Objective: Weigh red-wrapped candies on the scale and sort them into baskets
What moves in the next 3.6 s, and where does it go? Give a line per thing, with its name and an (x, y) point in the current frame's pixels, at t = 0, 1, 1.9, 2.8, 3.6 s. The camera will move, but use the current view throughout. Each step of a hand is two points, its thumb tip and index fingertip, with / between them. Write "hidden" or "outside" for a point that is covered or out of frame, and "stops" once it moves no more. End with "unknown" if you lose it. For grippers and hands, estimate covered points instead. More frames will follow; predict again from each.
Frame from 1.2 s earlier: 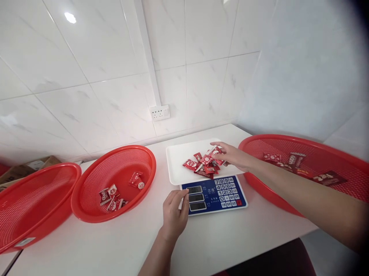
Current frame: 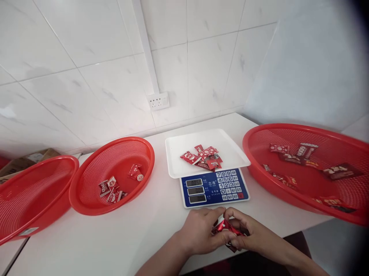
handful of red-wrapped candies: (227, 230) (228, 236) (224, 217) (215, 163) (216, 162)
left hand: (236, 237)/(230, 215) (238, 246)/(238, 230) (225, 226)/(224, 210) (187, 200)/(178, 186) (194, 206)/(199, 197)
right hand: (230, 242)/(227, 228) (234, 230)/(225, 238) (227, 216)/(222, 220) (217, 165)/(209, 160) (223, 168)/(220, 165)

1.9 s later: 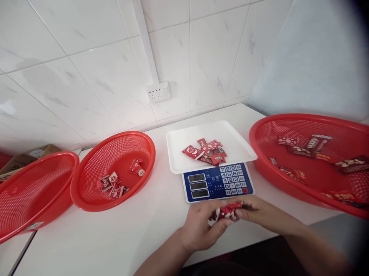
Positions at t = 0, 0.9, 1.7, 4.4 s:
handful of red-wrapped candies: (227, 212) (217, 157) (219, 156) (217, 149)
left hand: (228, 223)/(228, 206) (189, 197)/(179, 183) (196, 203)/(201, 194) (227, 215)/(230, 213)
right hand: (231, 213)/(224, 216) (220, 160)/(211, 154) (227, 163)/(223, 160) (301, 170)/(295, 161)

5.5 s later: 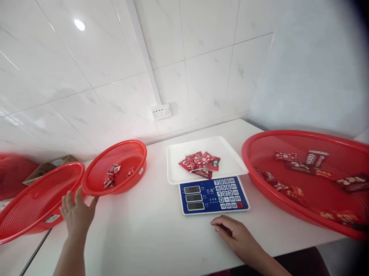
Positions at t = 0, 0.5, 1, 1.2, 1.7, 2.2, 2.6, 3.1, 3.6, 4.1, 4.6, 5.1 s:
red plastic basket: (115, 168) (115, 168) (115, 168) (115, 168) (97, 171) (65, 184) stops
red plastic basket: (37, 201) (53, 219) (64, 231) (65, 232) (106, 232) (116, 205) (122, 190) stops
bunch of red and white candies: (189, 163) (189, 163) (189, 163) (189, 163) (189, 163) (189, 163) (189, 163) (189, 163) (187, 158) (140, 173) (138, 192) (138, 192)
bunch of red and dark red candies: hidden (206, 164) (206, 164) (206, 164) (206, 164) (206, 164) (206, 164) (206, 164) (206, 164) (206, 164) (204, 164) (200, 158)
right hand: (215, 223)/(211, 227) (215, 224)/(211, 227) (216, 223)/(211, 226) (216, 224)/(211, 227) (215, 223)/(211, 227) (215, 224)/(211, 227) (215, 224)/(211, 227) (215, 224)/(211, 226) (215, 226)/(211, 227) (215, 226)/(210, 228) (204, 176)/(202, 164) (195, 170)/(194, 152)

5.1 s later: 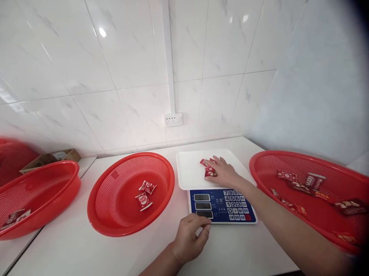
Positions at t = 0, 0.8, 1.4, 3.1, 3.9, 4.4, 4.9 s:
large red plastic basket: (314, 198) (314, 198) (314, 198) outside (334, 188) (323, 193) (323, 193)
bunch of red and dark red candies: (209, 167) (204, 162) (180, 161) (133, 198) stops
handful of red and orange candies: hidden hidden hidden (320, 204) (320, 204) (294, 197) (285, 192)
right hand: (205, 178)/(204, 161) (203, 164)/(203, 161) (175, 162)/(177, 162) outside (362, 226)/outside (306, 211)/(277, 186) (286, 191)/(288, 193)

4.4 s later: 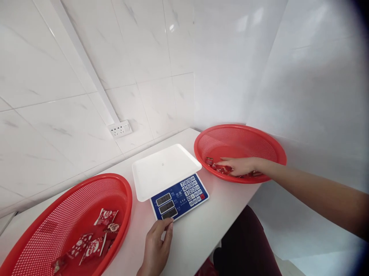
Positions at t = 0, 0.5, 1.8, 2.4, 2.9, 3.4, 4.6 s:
handful of red and orange candies: (224, 168) (219, 166) (163, 161) (165, 172) stops
left hand: (170, 226)/(173, 222) (172, 224)/(174, 221) (166, 224)/(171, 220) (168, 225)/(173, 222) (169, 226)/(174, 222) (169, 227)/(173, 223) (157, 164)/(150, 160)
right hand: (230, 176)/(214, 164) (219, 165)/(220, 167) (156, 157)/(157, 156) (165, 160)/(162, 158) (171, 167)/(168, 166) unknown

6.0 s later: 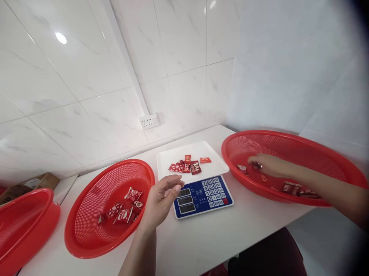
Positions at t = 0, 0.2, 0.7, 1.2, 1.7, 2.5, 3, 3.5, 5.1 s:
handful of red candy packets: hidden (246, 157) (208, 206) (210, 212) (242, 254) (245, 263) (239, 247) (241, 247) (244, 247)
left hand: (179, 186)/(181, 178) (188, 187)/(189, 177) (197, 188)/(204, 188) (205, 194)/(209, 197) (240, 252)/(246, 257) (242, 266)/outside (235, 245)/(245, 252) (237, 241)/(241, 246) (248, 266)/(272, 252)

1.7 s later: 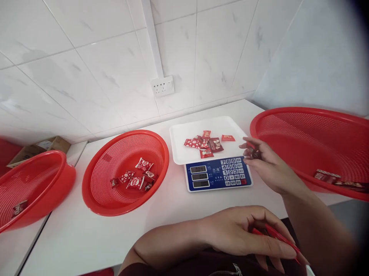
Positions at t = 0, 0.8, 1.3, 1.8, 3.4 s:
handful of red candy packets: (278, 239) (283, 250) (273, 231) (270, 229) (270, 228)
left hand: (310, 253)/(292, 247) (324, 275)/(300, 270) (298, 242)/(288, 241) (294, 234)/(281, 233) (294, 256)/(321, 244)
right hand: (241, 156)/(242, 140) (225, 146)/(224, 138) (255, 177)/(242, 172) (273, 224)/(260, 219) (283, 239)/(254, 219)

